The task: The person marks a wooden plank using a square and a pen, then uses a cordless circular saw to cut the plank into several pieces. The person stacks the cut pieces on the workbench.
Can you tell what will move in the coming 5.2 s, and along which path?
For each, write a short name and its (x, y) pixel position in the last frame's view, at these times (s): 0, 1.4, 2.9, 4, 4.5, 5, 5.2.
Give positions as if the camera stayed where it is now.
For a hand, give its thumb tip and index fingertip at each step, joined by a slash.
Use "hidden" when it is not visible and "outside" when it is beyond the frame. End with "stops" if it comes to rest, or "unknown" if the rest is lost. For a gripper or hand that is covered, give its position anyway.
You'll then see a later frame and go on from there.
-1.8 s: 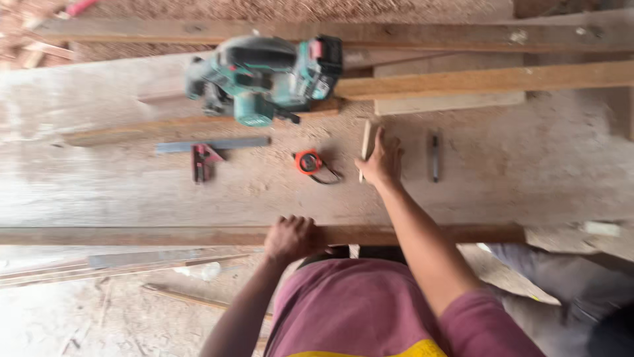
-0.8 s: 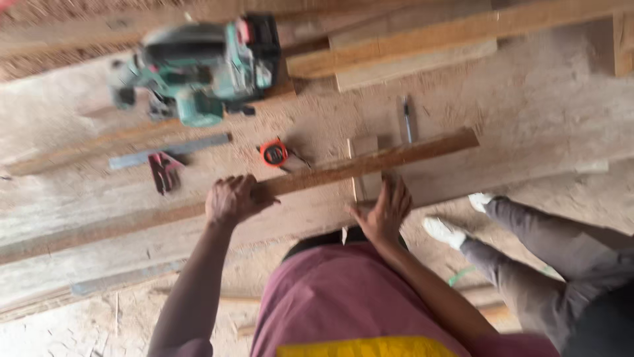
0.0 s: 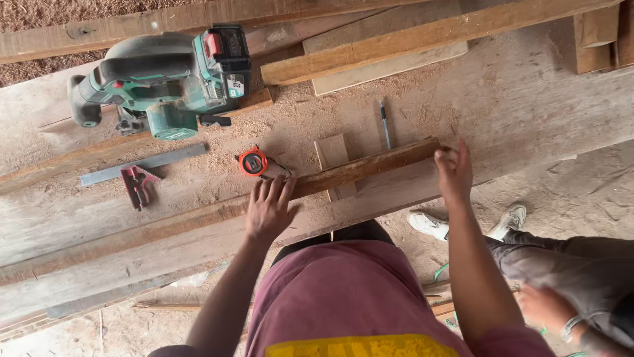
long brown wooden plank: (213, 214) (208, 233) (155, 253) (136, 216) (154, 226) (154, 239) (145, 240)
orange tape measure: (253, 162) (253, 162) (253, 162) (253, 162) (263, 138) (229, 142) (229, 142)
black and grey pen: (384, 125) (384, 125) (384, 125) (384, 125) (384, 125) (384, 125) (438, 107)
left hand: (304, 201)/(293, 172) (270, 224)/(264, 201) (354, 200)/(317, 171) (242, 161)/(231, 170) (280, 196)/(248, 180) (294, 216)/(271, 183) (292, 214)/(274, 185)
right hand: (431, 145)/(454, 131) (388, 167)/(396, 161) (350, 161)/(357, 128) (322, 134)/(321, 94) (220, 137)/(256, 104) (391, 88)/(443, 64) (427, 98)/(443, 101)

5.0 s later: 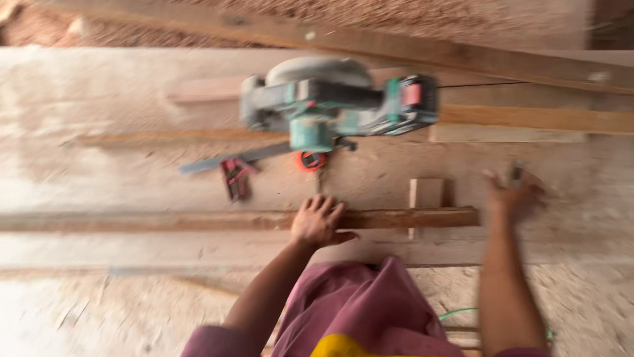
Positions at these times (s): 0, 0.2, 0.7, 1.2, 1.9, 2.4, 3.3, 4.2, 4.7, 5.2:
long brown wooden plank: (238, 221) (228, 220) (224, 217) (235, 216) (270, 223) (292, 232) (315, 232) (314, 229) (314, 231) (308, 230)
black and grey pen: (515, 180) (505, 184) (281, 171) (288, 167) (288, 167) (288, 167) hidden hidden hidden hidden
teal cordless circular saw: (335, 102) (335, 102) (335, 102) (338, 95) (454, 152) (527, 310) (485, 285) (484, 297) (481, 299) (473, 296)
left hand: (358, 238)/(344, 203) (355, 235)/(343, 205) (358, 220)/(341, 186) (365, 225)/(355, 198) (375, 232)/(368, 208) (389, 242)/(374, 215) (391, 241)/(374, 217) (390, 240)/(371, 216) stops
right hand: (476, 159)/(527, 155) (499, 174)/(511, 180) (282, 175)/(286, 171) (325, 115)/(337, 91) (492, 193)/(482, 184) (553, 327)/(536, 314) (498, 312)/(491, 309) (492, 323)/(484, 320) (489, 322)/(483, 323) (480, 337)/(480, 319)

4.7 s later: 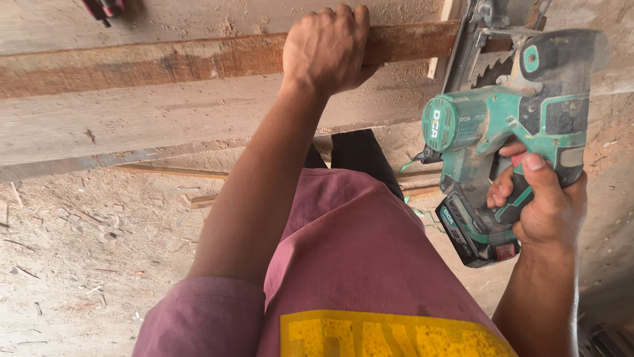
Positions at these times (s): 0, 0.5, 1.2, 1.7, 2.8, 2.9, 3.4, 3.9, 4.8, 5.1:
long brown wooden plank: (253, 56) (241, 52) (253, 54) (261, 40) (262, 37) (264, 40) (273, 53) stops
teal cordless circular saw: (510, 129) (496, 127) (506, 135) (512, 129) (512, 121) (510, 122) (508, 130) (512, 130) (516, 125) (519, 117)
left hand: (377, 64)/(348, 19) (377, 60)/(345, 13) (372, 63)/(352, 35) (375, 50)/(343, 15) (373, 45)/(336, 11) (371, 48)/(336, 13) (368, 62)/(340, 38) (371, 64)/(340, 35) (370, 67)/(341, 31) (369, 65)/(339, 21)
right hand: (530, 157)/(511, 160) (507, 177)/(505, 155) (547, 177)/(515, 175) (546, 162)/(527, 164) (530, 157)/(515, 167) (529, 161)/(515, 169) (530, 171)/(517, 178) (531, 172)/(520, 176) (538, 170)/(524, 177) (541, 161)/(526, 173)

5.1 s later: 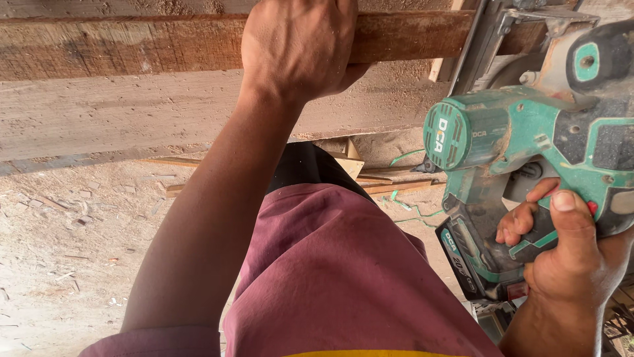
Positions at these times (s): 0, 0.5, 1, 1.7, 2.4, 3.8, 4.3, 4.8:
long brown wooden plank: (248, 43) (244, 42) (245, 43) (245, 47) (246, 54) (141, 42) (131, 66) (251, 64)
teal cordless circular saw: (535, 139) (539, 127) (542, 118) (551, 107) (563, 96) (630, 166) (581, 212) (623, 174)
left hand: (363, 61)/(328, 5) (361, 54)/(316, 18) (362, 50)/(316, 17) (361, 62)/(318, 22) (364, 63)/(319, 28) (359, 67)/(324, 12) (366, 77)/(329, 26) (422, 75)/(402, 27)
right hand: (558, 196)/(537, 207) (564, 187)/(545, 193) (570, 183)/(548, 187) (580, 171)/(554, 179) (589, 159)/(567, 166) outside (623, 227)/(590, 220) outside/(616, 179)

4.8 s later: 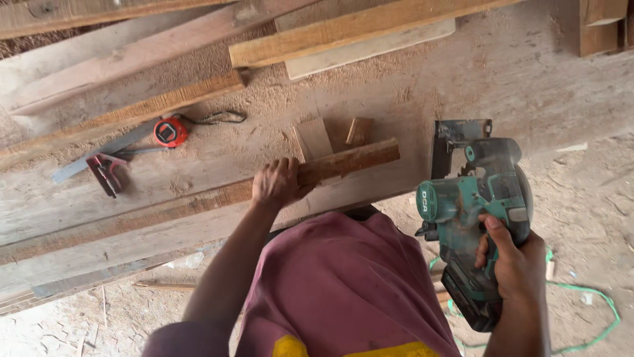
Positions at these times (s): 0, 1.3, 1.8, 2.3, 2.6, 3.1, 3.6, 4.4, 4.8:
long brown wooden plank: (203, 202) (191, 204) (255, 177) (302, 163) (303, 166) (299, 163) (285, 165) stops
teal cordless circular saw: (475, 216) (499, 193) (517, 190) (533, 193) (543, 191) (516, 187) (496, 190) stops
left hand: (316, 185)/(294, 164) (225, 205)/(223, 183) (352, 165)/(343, 141) (327, 186)/(300, 142) (280, 193)/(260, 169) (272, 200)/(247, 163) (290, 195)/(261, 156) (244, 194)/(210, 169) (250, 199)/(229, 177)
right hand: (490, 221)/(482, 222) (524, 198)/(513, 203) (545, 200)/(535, 199) (564, 205)/(547, 208) (580, 201)/(563, 206) (536, 200)/(531, 195) (499, 207)/(498, 206) (497, 205)/(496, 208) (499, 202)/(498, 201)

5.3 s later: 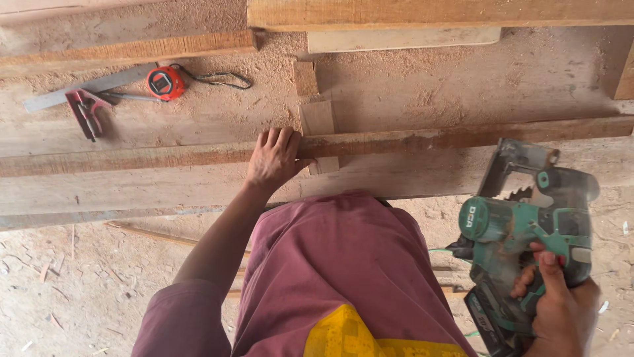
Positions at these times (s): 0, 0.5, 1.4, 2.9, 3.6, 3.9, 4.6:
long brown wooden plank: (312, 147) (296, 151) (250, 159) (252, 161) (255, 166) stops
teal cordless circular saw: (527, 240) (452, 238) (343, 224) (368, 223) (373, 223) (378, 219) (362, 216)
left hand: (314, 164)/(298, 135) (301, 170)/(280, 124) (298, 167)/(283, 145) (306, 166)/(287, 143) (306, 169)/(289, 149) (305, 171)/(287, 152) (305, 171)/(279, 147)
right hand: (542, 249)/(533, 250) (454, 257)/(458, 247) (343, 248)/(359, 250) (377, 260)/(376, 267) (381, 267)/(384, 273) (386, 265)/(389, 270) (366, 258)/(367, 263)

